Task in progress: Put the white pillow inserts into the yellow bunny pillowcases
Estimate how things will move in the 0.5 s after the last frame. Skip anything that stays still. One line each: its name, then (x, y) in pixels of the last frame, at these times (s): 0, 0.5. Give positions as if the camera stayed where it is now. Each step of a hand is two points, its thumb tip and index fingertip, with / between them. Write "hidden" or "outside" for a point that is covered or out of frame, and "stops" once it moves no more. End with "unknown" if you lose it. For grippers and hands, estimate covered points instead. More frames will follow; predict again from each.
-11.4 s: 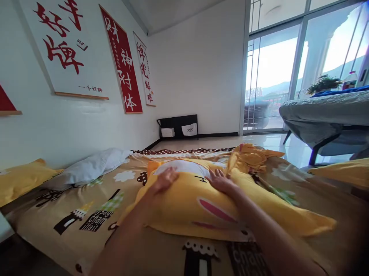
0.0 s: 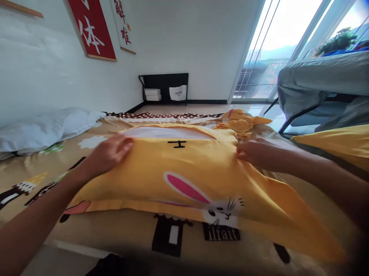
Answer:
yellow bunny pillowcase: (179, 172) (182, 179)
white pillow insert: (170, 134) (165, 140)
left hand: (129, 144)/(132, 141) (199, 161)/(197, 158)

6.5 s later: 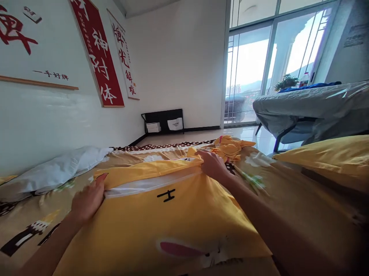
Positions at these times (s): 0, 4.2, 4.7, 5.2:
yellow bunny pillowcase: (164, 215) (168, 214) (161, 208) (160, 210)
white pillow insert: (151, 185) (147, 195) (140, 199) (169, 217)
right hand: (205, 164)/(194, 155) (215, 159)/(214, 164) (199, 148)/(198, 152) (210, 141)/(204, 145)

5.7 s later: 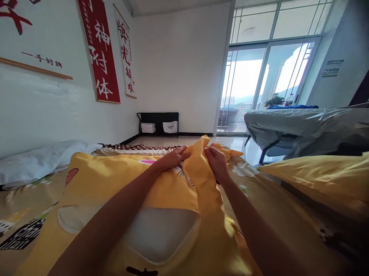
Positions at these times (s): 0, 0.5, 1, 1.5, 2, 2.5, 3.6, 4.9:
yellow bunny pillowcase: (150, 209) (147, 210) (147, 212) (149, 209) (146, 212) (147, 211) (153, 208) (118, 204)
white pillow insert: (153, 230) (150, 236) (150, 239) (150, 239) (151, 242) (151, 240) (147, 234) hidden
left hand: (193, 154)/(193, 154) (189, 155)/(187, 154) (189, 154)/(182, 154) (185, 154)/(178, 157) (195, 163)/(191, 165) (201, 181)/(188, 186) (192, 146)/(189, 149) (179, 97)/(178, 101)
right hand: (202, 149)/(202, 154) (195, 154)/(193, 155) (192, 155)/(198, 156) (203, 153)/(209, 154) (198, 152)/(204, 154) (203, 154)/(203, 154) (199, 159)/(200, 159) (186, 143)/(190, 155)

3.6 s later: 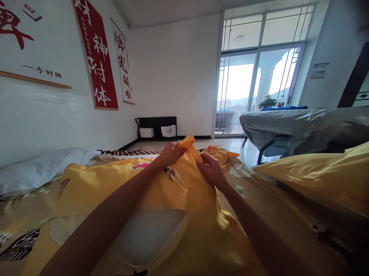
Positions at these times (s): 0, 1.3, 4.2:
yellow bunny pillowcase: (151, 211) (117, 207) (108, 179)
white pillow insert: (145, 236) hidden (93, 214)
left hand: (187, 150)/(184, 153) (171, 106)/(171, 110) unknown
right hand: (193, 162)/(195, 162) (180, 147)/(185, 159) (193, 172)/(201, 180)

